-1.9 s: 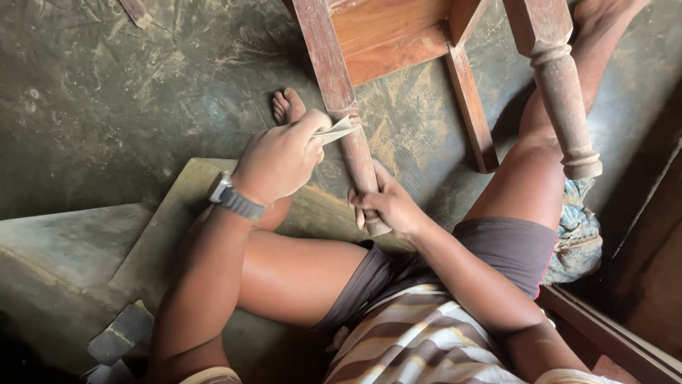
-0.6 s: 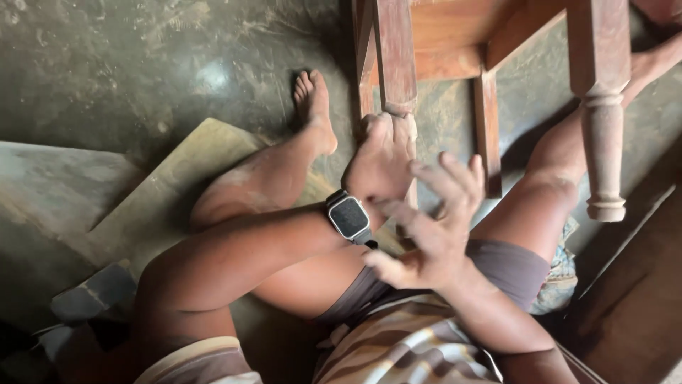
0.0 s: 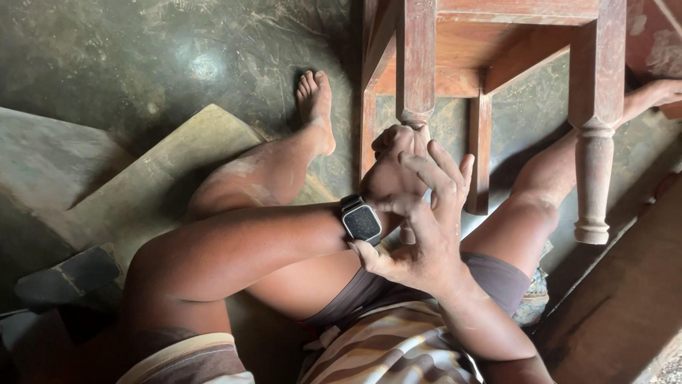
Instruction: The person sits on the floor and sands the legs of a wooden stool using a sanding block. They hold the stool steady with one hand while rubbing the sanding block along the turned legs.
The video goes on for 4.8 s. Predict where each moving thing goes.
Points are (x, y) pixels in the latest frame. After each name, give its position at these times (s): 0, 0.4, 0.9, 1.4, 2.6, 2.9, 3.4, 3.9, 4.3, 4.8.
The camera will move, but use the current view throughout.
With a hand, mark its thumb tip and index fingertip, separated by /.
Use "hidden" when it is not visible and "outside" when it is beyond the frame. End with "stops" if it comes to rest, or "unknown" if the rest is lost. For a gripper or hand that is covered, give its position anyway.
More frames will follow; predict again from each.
folded beige sandpaper: (420, 135) (430, 131) (424, 137) (428, 140) (432, 140) (423, 127) (421, 123) (428, 123) (417, 124) (384, 102)
left hand: (398, 138)/(390, 140) (423, 143)/(432, 122) (413, 144)/(421, 124) (419, 146)/(422, 127) (420, 143)/(422, 126) (396, 132)/(419, 118) (401, 116)/(412, 117) (398, 128)/(418, 120) (410, 119)/(405, 128) (369, 105)/(373, 95)
right hand: (355, 238)/(380, 209) (359, 252)/(382, 215) (390, 212)/(400, 185) (395, 209)/(398, 192) (384, 263)/(364, 248) (400, 197)/(421, 179) (398, 196)/(387, 178) (392, 195)/(391, 185) (392, 200)/(391, 185) (393, 204)/(381, 174)

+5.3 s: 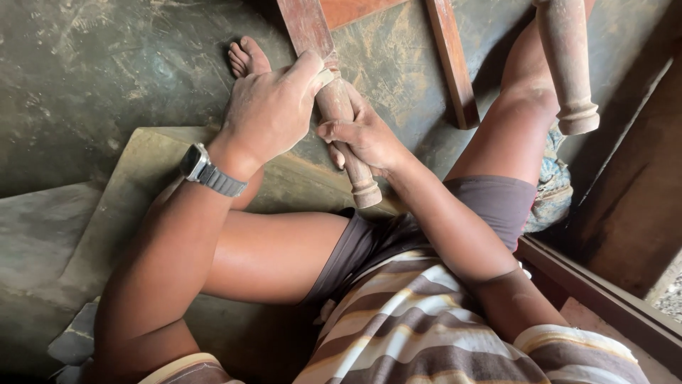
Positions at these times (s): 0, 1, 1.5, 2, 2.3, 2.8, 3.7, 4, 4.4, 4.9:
folded beige sandpaper: (324, 78) (330, 77) (330, 71) (330, 64) (330, 61) hidden hidden hidden hidden hidden
left hand: (313, 79)/(310, 73) (307, 82)/(316, 83) (315, 93)/(325, 79) (326, 78)/(330, 78) (320, 88)/(331, 80) (323, 79)/(328, 90) (332, 88)/(344, 87) unknown
right hand: (318, 132)/(317, 97) (321, 140)/(318, 94) (323, 137)/(326, 110) (327, 139)/(327, 111) (324, 137)/(320, 103) (326, 139)/(323, 108) (328, 141)/(324, 112) (320, 132)/(317, 97) stops

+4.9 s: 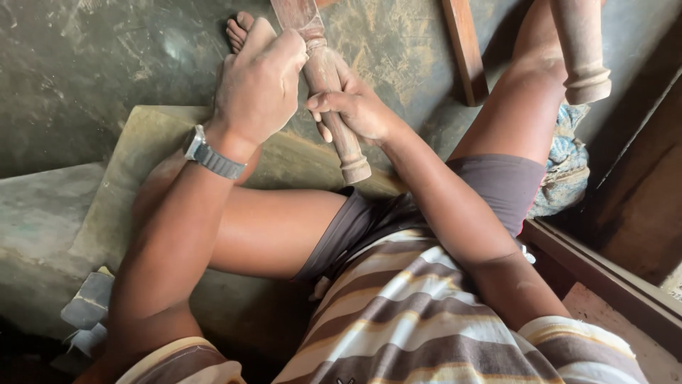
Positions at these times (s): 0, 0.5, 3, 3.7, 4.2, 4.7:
left hand: (294, 55)/(290, 58) (298, 50)/(297, 53) (326, 65)/(324, 73) (313, 48)/(305, 60) unknown
right hand: (309, 105)/(302, 62) (311, 105)/(305, 67) (311, 112)/(310, 80) (312, 113)/(302, 62) (313, 114)/(300, 66) (315, 114)/(304, 56)

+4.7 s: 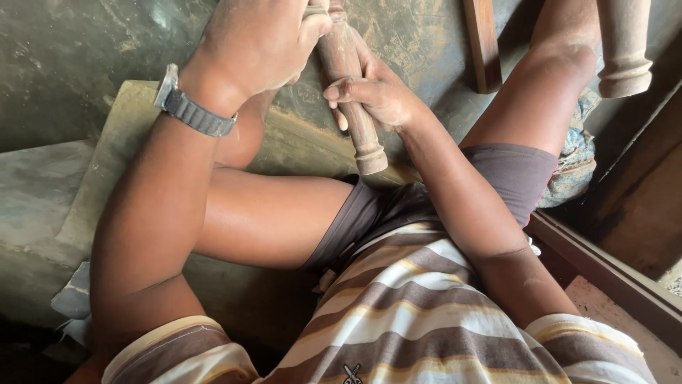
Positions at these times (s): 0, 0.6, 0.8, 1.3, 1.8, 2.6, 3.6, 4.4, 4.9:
folded beige sandpaper: hidden (312, 20) (264, 11) (256, 12) (291, 37) (328, 16) outside outside outside
right hand: (330, 97)/(318, 33) (326, 95)/(315, 31) (325, 94)/(316, 41) (333, 20)/(312, 25) (322, 67)/outside (342, 29)/(365, 24) (339, 0)/(345, 3) outside outside

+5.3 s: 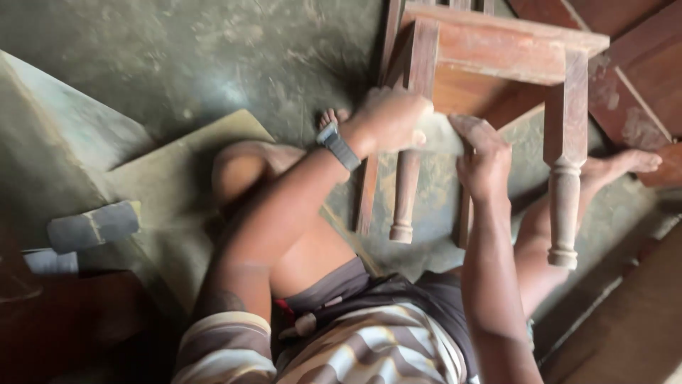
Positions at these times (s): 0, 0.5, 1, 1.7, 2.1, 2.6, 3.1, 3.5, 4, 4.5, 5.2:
folded beige sandpaper: (439, 133) (437, 128) (441, 112) (418, 126) (420, 123) (421, 116) (418, 114) (422, 114) (418, 117) (435, 127) (430, 130)
left hand: (427, 140)/(418, 127) (422, 131)/(418, 133) (431, 122)/(424, 126) (418, 132)/(403, 128) (420, 133)/(400, 128) (416, 125)/(395, 124) (412, 115)/(405, 85) (420, 124)/(417, 97) (437, 132)/(411, 110) (445, 143)/(428, 118) (446, 146)/(427, 127)
right hand: (465, 137)/(450, 116) (443, 138)/(452, 132) (427, 134)/(432, 126) (420, 140)/(427, 138) (421, 135)/(426, 135) (423, 124)/(429, 128) (424, 130)/(429, 133) (409, 172)/(422, 152) (397, 202)/(398, 198) (404, 211)/(405, 206) (406, 211)/(407, 208)

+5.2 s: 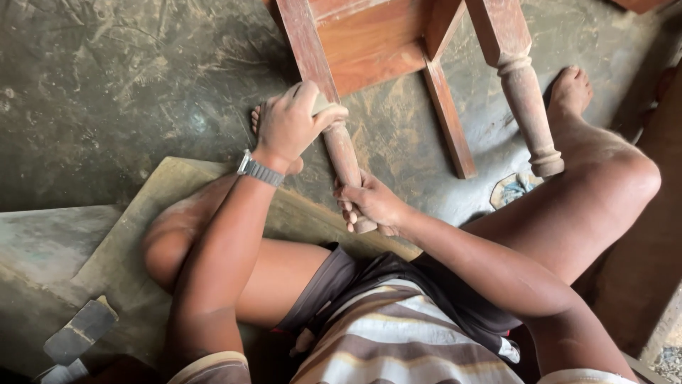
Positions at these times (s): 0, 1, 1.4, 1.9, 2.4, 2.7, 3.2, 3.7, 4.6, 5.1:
folded beige sandpaper: (323, 105) (321, 104) (320, 111) (310, 117) (320, 112) (314, 103) (313, 115) (312, 113) (312, 119) (307, 115)
left hand: (348, 111)/(318, 103) (347, 107)/(315, 105) (346, 115)/(315, 110) (339, 120)/(308, 118) (337, 115)/(322, 114) (332, 111)/(319, 113) (332, 110)/(315, 111) (331, 109)/(312, 115) stops

